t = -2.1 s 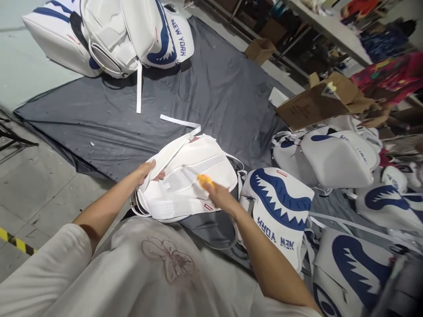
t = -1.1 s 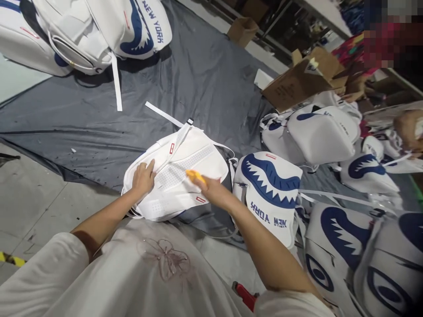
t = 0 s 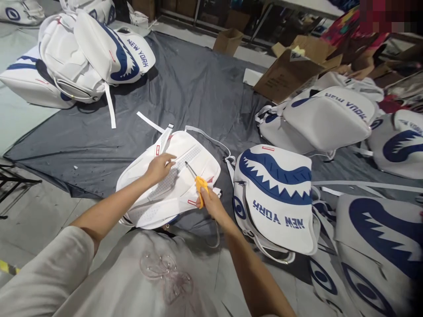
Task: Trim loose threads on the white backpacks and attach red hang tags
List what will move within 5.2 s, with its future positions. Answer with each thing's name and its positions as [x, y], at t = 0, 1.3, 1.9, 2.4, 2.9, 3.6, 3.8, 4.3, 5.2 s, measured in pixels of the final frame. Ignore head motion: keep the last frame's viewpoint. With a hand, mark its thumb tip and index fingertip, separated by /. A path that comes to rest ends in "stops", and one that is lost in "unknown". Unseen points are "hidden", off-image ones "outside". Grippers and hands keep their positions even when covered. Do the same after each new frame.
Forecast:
left hand: [174, 162]/[177, 158] [190, 140]/[189, 138] [187, 133]/[187, 135] [190, 137]/[190, 138] [187, 136]/[188, 136] [190, 135]/[189, 137] [188, 129]/[187, 132] [191, 137]/[191, 139] [180, 126]/[178, 129]

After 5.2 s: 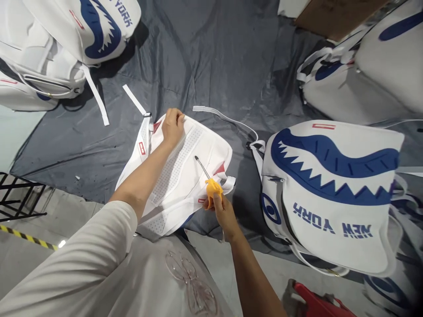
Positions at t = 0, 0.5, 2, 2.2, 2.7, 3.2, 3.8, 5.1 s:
orange air blow gun: [213, 188] [213, 189] [147, 150] [134, 156] stops
black thread snips: hidden hidden hidden hidden [91, 196] [93, 193] [65, 190] [202, 152]
left hand: [182, 114]/[180, 119] [179, 103]/[177, 106] [102, 212]/[100, 203] [103, 203]/[103, 193] [97, 216]/[101, 215] [86, 230]/[92, 226] [62, 198]/[68, 192] [179, 121]/[179, 123]
right hand: [214, 191]/[204, 195] [214, 192]/[204, 195] [129, 171]/[130, 155] [108, 188]/[107, 175] [93, 200]/[95, 195] [90, 196]/[94, 195] [64, 192]/[68, 190] [203, 154]/[200, 154]

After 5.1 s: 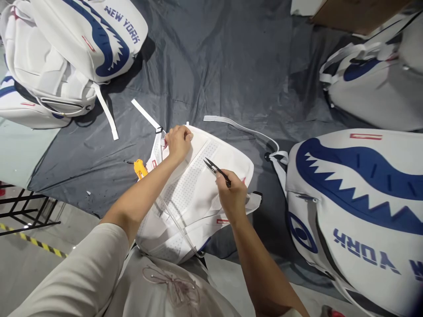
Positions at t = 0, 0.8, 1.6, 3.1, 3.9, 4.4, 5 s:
white shark-print backpack: [195, 192] [195, 190] [195, 189] [184, 186] stops
orange air blow gun: [140, 168] [140, 168] [140, 168] [140, 168] [141, 183] outside outside
black thread snips: [217, 171] [220, 152] [222, 130] [90, 224] hidden hidden hidden
left hand: [190, 135]/[190, 137] [194, 134]/[194, 136] [193, 126]/[192, 132] unknown
right hand: [218, 173]/[215, 172] [220, 154]/[221, 149] [220, 134]/[219, 129] [89, 226]/[93, 223] [103, 179]/[106, 182] [50, 298]/[45, 299] outside

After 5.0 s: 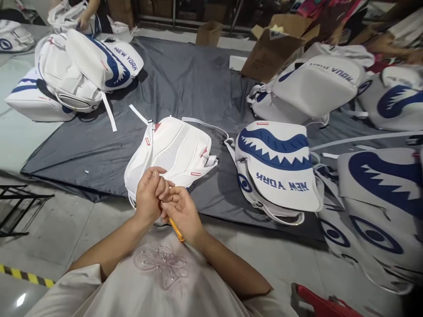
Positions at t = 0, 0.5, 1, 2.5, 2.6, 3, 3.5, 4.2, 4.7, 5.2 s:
white shark-print backpack: [172, 158] [172, 158] [170, 160] [173, 158] [174, 158] [176, 156] [179, 155] [182, 154] [180, 154] [177, 154]
orange air blow gun: [175, 228] [174, 212] [211, 163] [198, 222] [193, 222] [168, 208] [185, 204] [205, 219] [204, 218] [177, 244]
left hand: [159, 169]/[164, 173] [146, 151]/[152, 154] [170, 200]/[170, 185] [132, 167]/[135, 171] [135, 166]/[137, 171] [142, 165]/[152, 170] [140, 161]/[155, 168] [141, 165]/[158, 169] [139, 164]/[155, 168] [147, 169]/[156, 176]
right hand: [159, 205]/[165, 194] [171, 223]/[166, 209] [209, 164]/[213, 171] [193, 226]/[197, 229] [186, 227]/[192, 230] [160, 210]/[165, 213] [177, 206]/[183, 211] [195, 219]/[200, 225] [195, 219]/[202, 228] [170, 252]/[172, 261]

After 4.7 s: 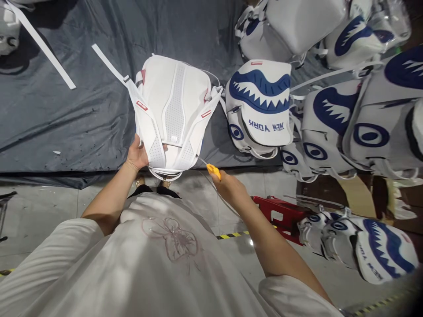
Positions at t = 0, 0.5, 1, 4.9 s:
white shark-print backpack: [174, 113] [175, 114] [174, 112] [154, 95]
orange air blow gun: [213, 171] [197, 198] [182, 194] [200, 164]
left hand: [136, 130]/[155, 133] [151, 135]/[159, 142] [165, 170]/[172, 155] [152, 79]/[148, 98]
right hand: [213, 174]/[217, 179] [196, 205]/[198, 211] [179, 200]/[182, 204] [191, 166]/[193, 177]

